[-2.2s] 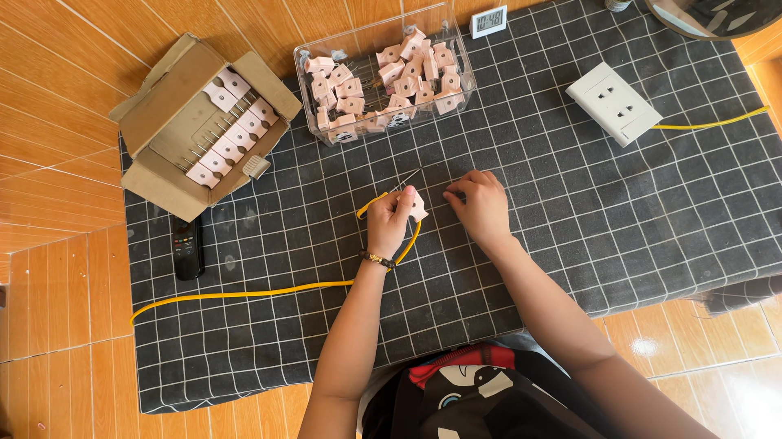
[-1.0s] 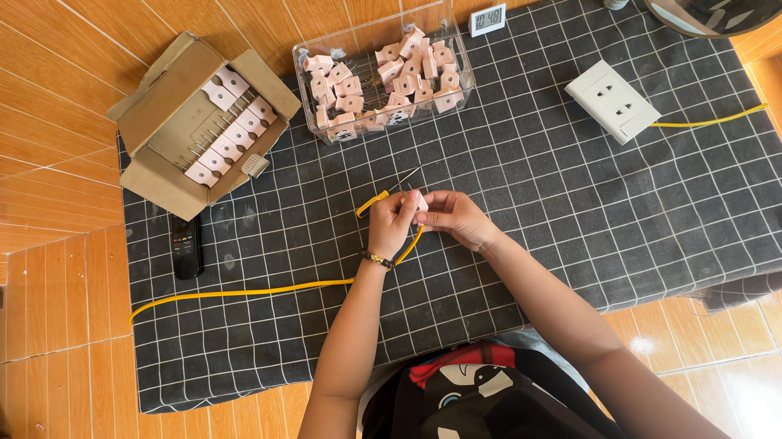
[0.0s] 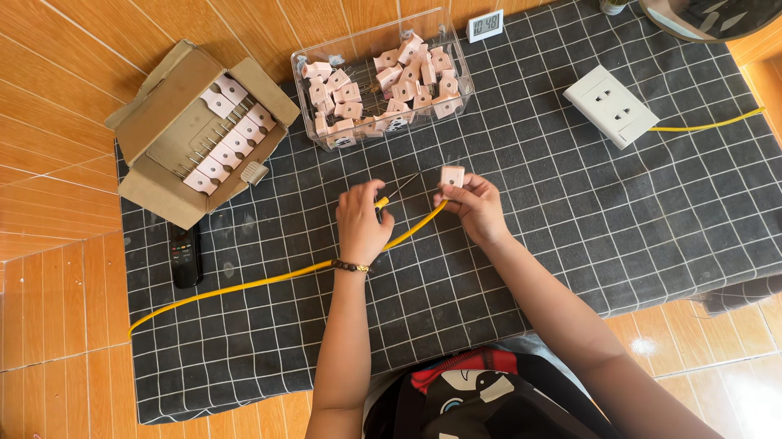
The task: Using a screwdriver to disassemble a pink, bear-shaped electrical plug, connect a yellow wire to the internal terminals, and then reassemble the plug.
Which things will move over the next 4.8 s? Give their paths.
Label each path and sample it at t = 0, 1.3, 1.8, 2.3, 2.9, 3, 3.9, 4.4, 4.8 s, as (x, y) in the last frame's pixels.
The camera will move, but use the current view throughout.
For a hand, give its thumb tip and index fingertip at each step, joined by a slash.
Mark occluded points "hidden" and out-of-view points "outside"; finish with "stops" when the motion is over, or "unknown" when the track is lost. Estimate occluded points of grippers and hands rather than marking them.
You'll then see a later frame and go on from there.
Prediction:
pink bear-shaped plug: (452, 178) (467, 163) (466, 165) (461, 168) stops
yellow-handled screwdriver: (382, 202) (417, 202) (416, 196) stops
left hand: (382, 215)/(381, 187) (410, 201)/(411, 201) (412, 197)/(413, 190) (403, 197)/(405, 186) (407, 200)/(407, 185) (410, 202)/(414, 187) (410, 201)/(411, 184) (401, 197)/(399, 181) (399, 196)/(397, 183)
right hand: (442, 186)/(449, 183) (454, 172)/(463, 167) (454, 174)/(470, 168) (456, 178)/(469, 170) (454, 177)/(468, 169) stops

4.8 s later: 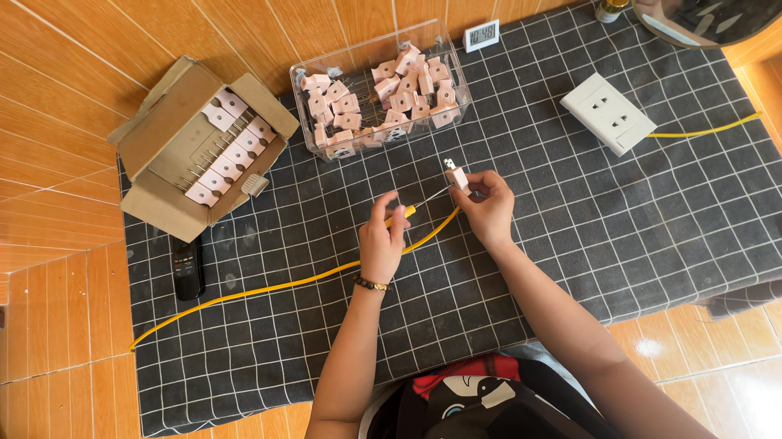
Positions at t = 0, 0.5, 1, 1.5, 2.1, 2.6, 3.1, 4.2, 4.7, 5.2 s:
pink bear-shaped plug: (457, 178) (457, 178) (458, 178) (460, 177) (458, 178) (460, 176) (456, 176) (438, 204) stops
yellow-handled screwdriver: (409, 211) (409, 208) (411, 211) (413, 208) (412, 208) (415, 207) (380, 197) (364, 198) stops
yellow plug wire: (297, 283) (297, 284) (296, 284) (298, 285) (297, 284) (299, 284) (300, 282) (276, 290) stops
left hand: (398, 209)/(396, 195) (404, 212)/(411, 200) (395, 209)/(395, 198) (408, 212)/(411, 200) (409, 210)/(412, 202) (409, 217)/(426, 204) (378, 206)/(373, 190) (437, 211)/(431, 196) stops
right hand: (449, 188)/(464, 177) (451, 189)/(465, 179) (453, 190)/(466, 179) (451, 188)/(466, 176) (451, 188)/(465, 178) (451, 184)/(465, 173) (451, 182)/(458, 175) (378, 340)/(359, 305) unknown

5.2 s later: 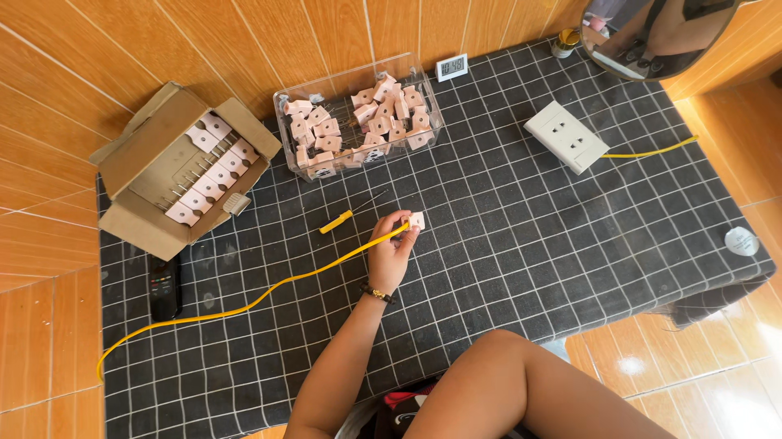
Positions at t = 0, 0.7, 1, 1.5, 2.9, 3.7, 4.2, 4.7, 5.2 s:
white socket box with cord: (567, 137) (567, 137) (567, 137) (567, 137) (417, 220) stops
left hand: (416, 227)/(407, 213) (414, 226)/(410, 213) (414, 227)/(410, 215) (410, 227)/(406, 216) (412, 230)/(402, 214) (415, 226)/(406, 208) (417, 242)/(402, 201) stops
right hand: outside outside/(480, 429) outside/(476, 432) (364, 427)/(356, 428) (416, 251)/(412, 196) (413, 250)/(414, 196) (421, 250)/(418, 187) stops

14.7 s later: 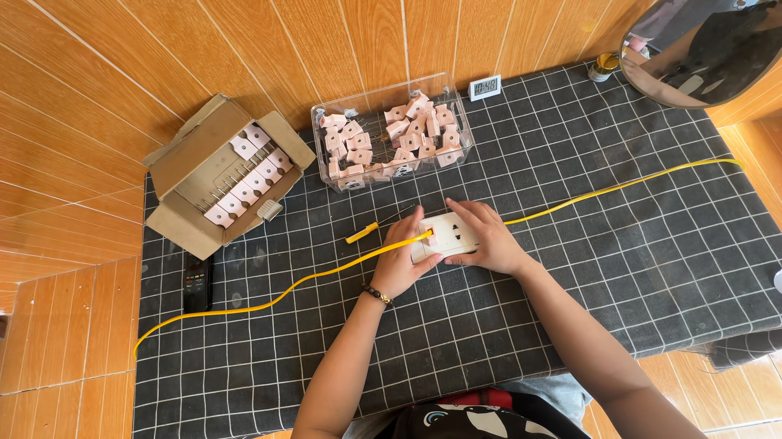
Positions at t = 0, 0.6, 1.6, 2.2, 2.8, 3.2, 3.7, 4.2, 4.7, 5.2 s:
pink bear-shaped plug: (429, 234) (428, 233) (455, 226) stops
yellow plug wire: (280, 298) (281, 296) (296, 297) stops
left hand: (441, 256)/(424, 212) (444, 256)/(428, 213) (453, 251)/(446, 213) (445, 254)/(426, 209) stops

